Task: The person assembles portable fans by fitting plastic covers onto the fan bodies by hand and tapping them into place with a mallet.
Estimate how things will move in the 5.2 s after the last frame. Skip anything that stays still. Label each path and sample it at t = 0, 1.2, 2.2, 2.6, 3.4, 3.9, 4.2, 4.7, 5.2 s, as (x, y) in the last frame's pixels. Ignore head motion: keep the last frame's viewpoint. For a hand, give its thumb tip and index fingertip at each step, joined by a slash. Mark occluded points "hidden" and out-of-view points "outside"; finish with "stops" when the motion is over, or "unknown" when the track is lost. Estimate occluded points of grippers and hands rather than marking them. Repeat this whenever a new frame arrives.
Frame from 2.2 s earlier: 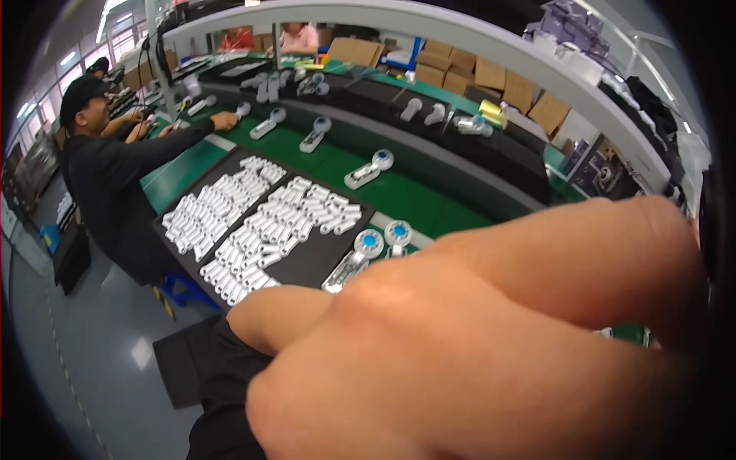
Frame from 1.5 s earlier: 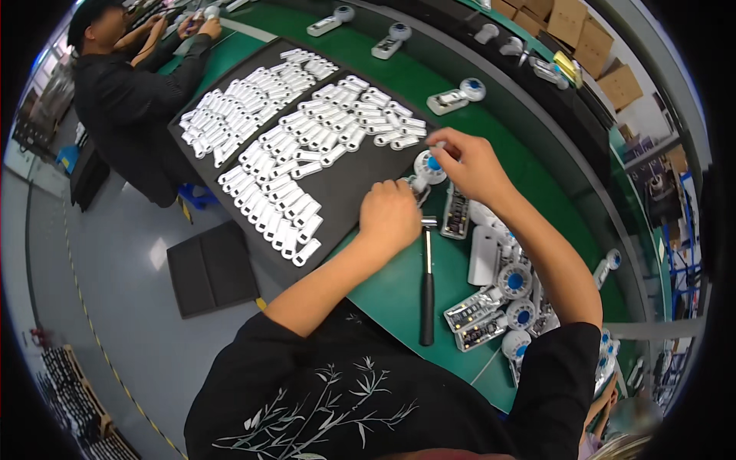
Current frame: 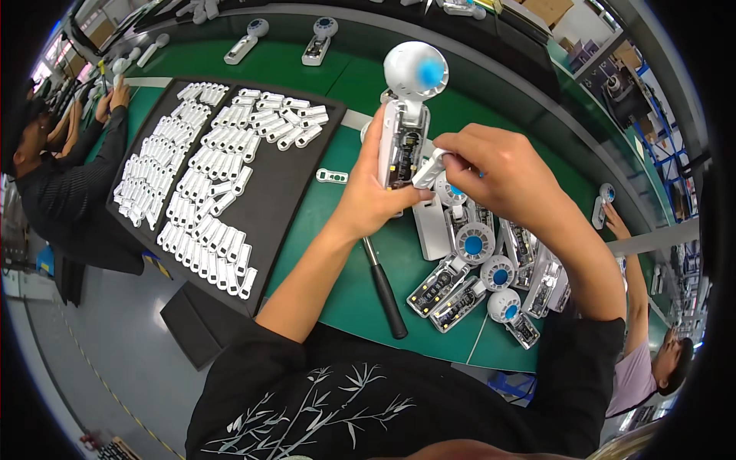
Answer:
mallet with yellow tip and black handle: (378, 276) (378, 276) (481, 351) (468, 343) (408, 293) (379, 267) stops
white handheld fan with blue hub: (408, 113) (337, 116) (304, 209) (334, 210) (359, 220) (344, 212) (327, 235) (384, 268) (344, 217)
small white plastic cover: (429, 169) (354, 155) (323, 232) (338, 230) (354, 245) (362, 252) (370, 259) (378, 258) (388, 257)
left hand: (428, 189)/(390, 106) (372, 185)/(338, 112) (346, 267)/(329, 204) (356, 268)/(345, 208) (343, 266)/(327, 214) (354, 271)/(331, 222) (356, 279)/(332, 235) (358, 285)/(358, 246) (367, 272)/(352, 235)
right hand: (454, 159)/(449, 145) (394, 180)/(402, 166) (452, 346)/(428, 331) (444, 331)/(419, 323) (361, 255)/(361, 227) (368, 261)/(368, 235) (382, 269)/(378, 236) (384, 279)/(372, 261) (387, 268)/(388, 240)

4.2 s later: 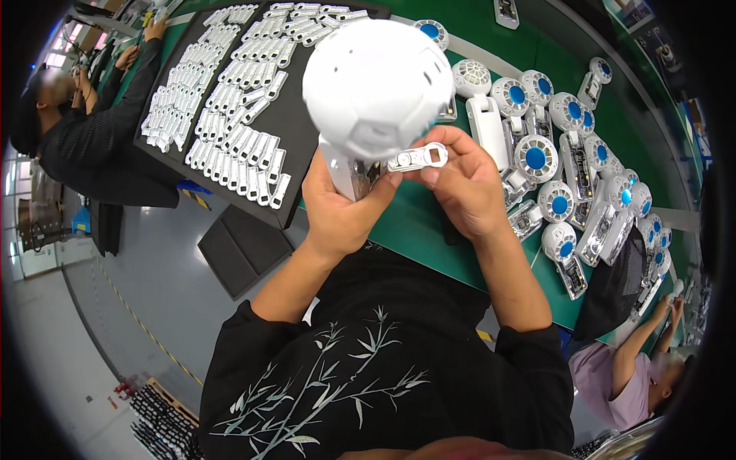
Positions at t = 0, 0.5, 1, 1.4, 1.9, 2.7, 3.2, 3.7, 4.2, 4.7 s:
mallet with yellow tip and black handle: (428, 155) (428, 155) (428, 155) (428, 155) (424, 149) (370, 218) (492, 213) (413, 182) (413, 182) (416, 156)
white handheld fan with blue hub: (366, 121) (434, 162) (386, 98) (413, 103) (276, 120) (298, 123) (263, 150) (314, 167) (491, 155) (263, 118)
small white plastic cover: (416, 158) (427, 156) (438, 154) (441, 170) (295, 160) (316, 150) (284, 164) (365, 173) (434, 185) (288, 158)
left hand: (399, 180)/(373, 129) (402, 188)/(403, 137) (414, 171)/(397, 128) (437, 187)/(412, 127) (320, 180)/(308, 151) (332, 192)/(327, 165) (298, 178)/(307, 156) (292, 157)/(342, 136) (421, 169)/(441, 161) (316, 173)/(285, 119)
right hand: (431, 169)/(426, 132) (432, 183)/(419, 162) (437, 166)/(439, 135) (435, 184)/(450, 144) (413, 155)/(425, 140) (386, 266)/(406, 244) (478, 225)/(445, 232) (397, 218)/(408, 163) (519, 129)/(489, 105) (402, 147)/(409, 143)

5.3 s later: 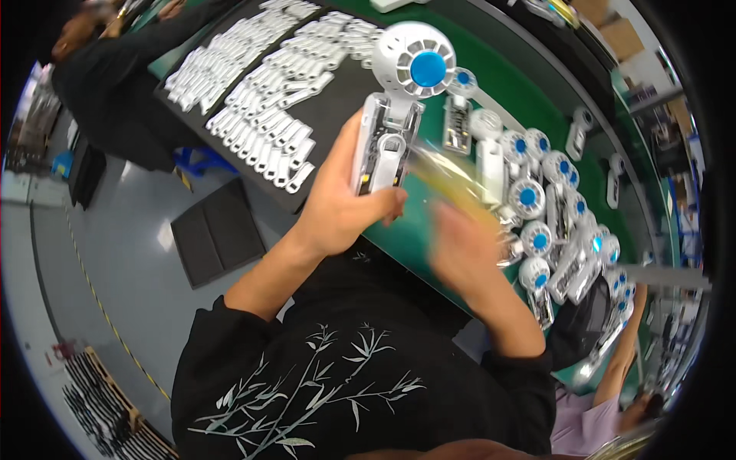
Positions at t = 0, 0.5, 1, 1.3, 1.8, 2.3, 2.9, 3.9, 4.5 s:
mallet with yellow tip and black handle: (460, 213) (437, 191) (437, 191) (437, 191) (437, 191) (437, 191) (437, 191) (437, 191) (497, 184)
white handheld fan with blue hub: (397, 109) (564, 84) (544, 84) (623, 176) stops
small white plastic cover: (388, 161) (408, 66) hidden hidden hidden hidden hidden hidden hidden
white handheld fan with blue hub: (614, 178) (614, 178) (614, 178) (624, 157) (289, 103) (227, 146) (322, 71) (345, 105) (316, 104)
small white plastic cover: hidden hidden hidden hidden hidden (318, 88) (462, 115) (344, 151) (335, 141)
left hand: (394, 192)/(376, 115) (418, 35)/(428, 49) (522, 113)/(520, 97) (520, 112)/(507, 89) (340, 138)/(311, 113) (264, 192)/(242, 153) (367, 148)/(344, 99) (362, 170)/(345, 126) (351, 165)/(341, 123)
right hand: (428, 208)/(432, 203) (563, 121)/(570, 109) (630, 231)/(634, 240) (630, 163)/(622, 169) (397, 146)/(397, 138) (333, 90)/(325, 82) (454, 126)/(438, 96) (416, 172)/(433, 149) (461, 188)/(451, 195)

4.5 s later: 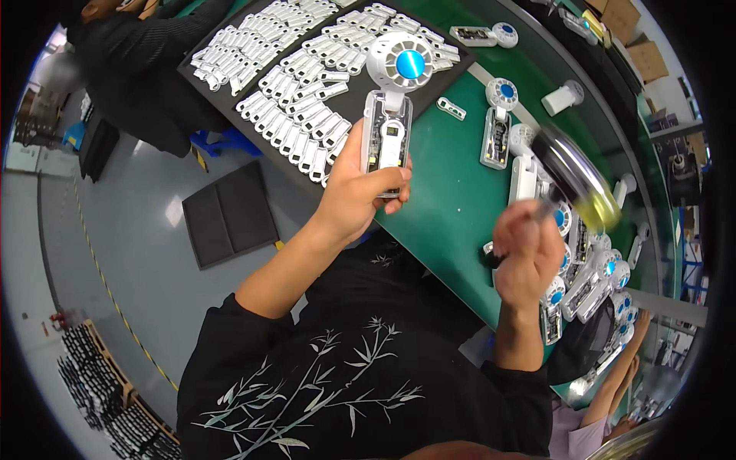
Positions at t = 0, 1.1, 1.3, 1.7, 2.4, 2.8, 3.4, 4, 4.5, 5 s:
mallet with yellow tip and black handle: (543, 213) (461, 190) stops
white handheld fan with blue hub: (393, 109) (414, 147) (497, 208) (539, 142) (618, 111) stops
small white plastic cover: (391, 144) (386, 174) (427, 233) (478, 195) hidden hidden hidden hidden hidden hidden
white handheld fan with blue hub: (563, 97) (563, 97) (563, 97) (563, 97) (563, 97) (631, 113) (615, 95) (646, 100) (573, 324) (626, 340)
white handheld fan with blue hub: outside outside outside outside outside (522, 27) (575, 41) (631, 186) stops
white handheld fan with blue hub: (484, 36) (484, 36) (484, 36) (484, 36) (484, 36) (484, 36) (484, 36) (532, 31) (543, 35) (582, 208)
white handheld fan with blue hub: outside outside outside outside outside outside outside (513, 14) (513, 3) (566, 157)
left hand: (406, 172)/(397, 125) (387, 149)/(411, 154) (439, 195)/(450, 209) (489, 164)/(494, 176) (516, 63)/(505, 58) (502, 57)/(493, 43) (543, 92)/(536, 80) (513, 51)/(491, 29) (508, 30)/(498, 34) (539, 182)/(525, 178)
right hand: (514, 216)/(501, 218) (458, 197)/(480, 165) (475, 186)/(511, 140) (512, 141)/(516, 122) (604, 147)/(616, 163) (614, 158)/(613, 165) (584, 123)/(584, 128) (638, 173)/(630, 170) (577, 329)/(574, 314) (586, 305)/(595, 306)

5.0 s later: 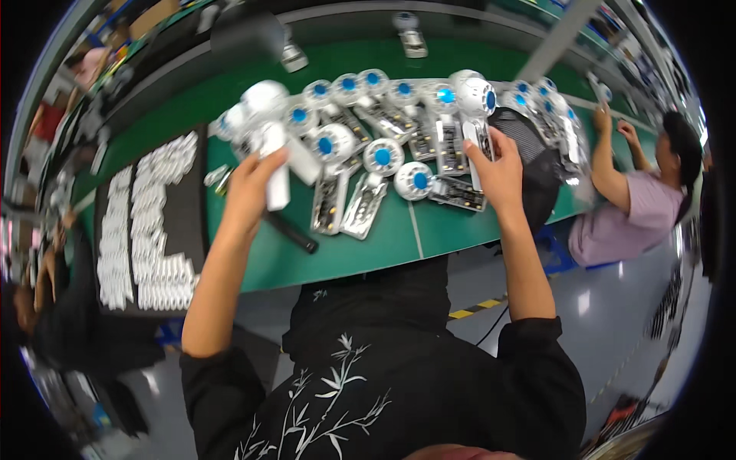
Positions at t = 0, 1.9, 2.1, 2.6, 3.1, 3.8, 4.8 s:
white handheld fan with blue hub: (270, 140) (204, 325) (205, 342) (168, 370) (154, 352) (147, 328) (187, 207)
white handheld fan with blue hub: (244, 127) (267, 165) stops
small white plastic cover: hidden hidden hidden hidden hidden (169, 244) (246, 217)
left hand: (279, 150)/(283, 154) (241, 324)/(237, 315) (239, 328)/(233, 319) (211, 347)/(201, 336) (192, 348)/(181, 335) (194, 324)/(176, 313) (261, 238)/(215, 206)
right hand: (466, 144)/(482, 131) (198, 230)/(224, 237) (334, 444)/outside (166, 288)/(160, 287) (194, 273)/(192, 275) (174, 241)/(168, 236) (246, 218)/(241, 193)

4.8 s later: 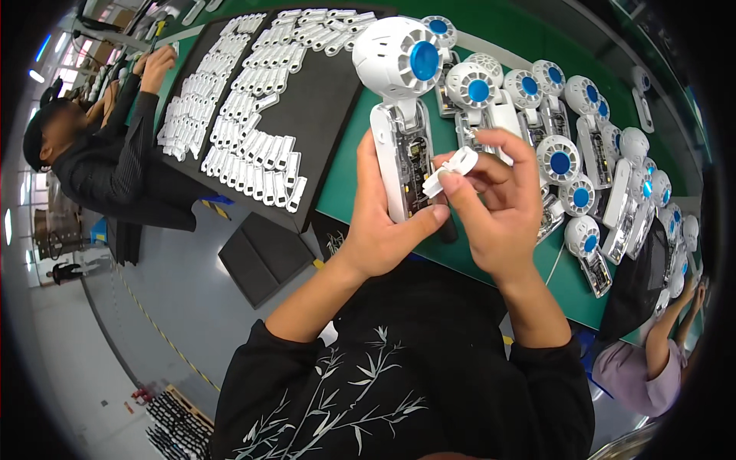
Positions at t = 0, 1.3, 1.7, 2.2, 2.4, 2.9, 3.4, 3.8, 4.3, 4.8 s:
mallet with yellow tip and black handle: (444, 221) (393, 198) (560, 245) (492, 189) (482, 190) (401, 155) stops
white handheld fan with blue hub: (400, 115) (284, 132) (312, 137) (299, 149) (292, 156) (314, 155) (531, 12) (573, 23) stops
small white plastic cover: (450, 171) (314, 161) (331, 169) (317, 174) (317, 183) (329, 183) hidden hidden hidden hidden
left hand: (443, 203)/(395, 120) (336, 197)/(311, 140) (356, 204)/(330, 138) (331, 191)/(329, 145) (286, 158)/(337, 137) (305, 164)/(347, 150) (438, 229)/(418, 172) (433, 198)/(418, 154) (431, 195)/(412, 156) (443, 203)/(421, 164)
right hand: (452, 175)/(457, 135) (379, 203)/(400, 222) (475, 256)/(459, 266) (450, 212)/(443, 235) (472, 181)/(457, 215) (424, 165)/(430, 144) (506, 28)/(519, 66) (515, 36)/(526, 39) outside/(491, 2) outside

